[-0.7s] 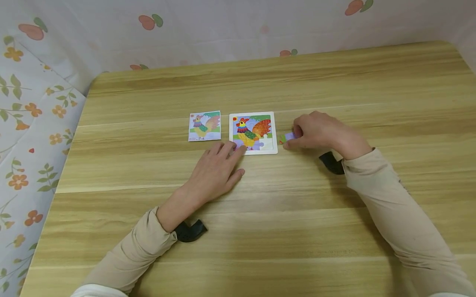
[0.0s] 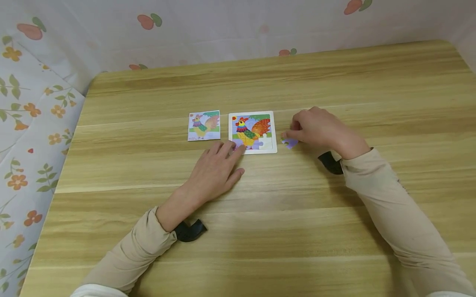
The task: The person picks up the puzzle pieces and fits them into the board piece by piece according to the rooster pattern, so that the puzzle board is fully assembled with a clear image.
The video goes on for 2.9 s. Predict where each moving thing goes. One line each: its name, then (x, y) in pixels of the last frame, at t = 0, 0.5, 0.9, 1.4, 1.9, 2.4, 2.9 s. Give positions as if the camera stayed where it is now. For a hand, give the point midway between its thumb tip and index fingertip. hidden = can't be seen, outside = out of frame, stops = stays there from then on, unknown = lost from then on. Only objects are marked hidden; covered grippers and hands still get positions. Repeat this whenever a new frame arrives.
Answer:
purple and green puzzle piece: (289, 140) (291, 141) (274, 141) (267, 143) stops
right hand: (293, 138) (296, 142) (282, 142) (272, 145) (272, 139) (271, 138) (269, 142)

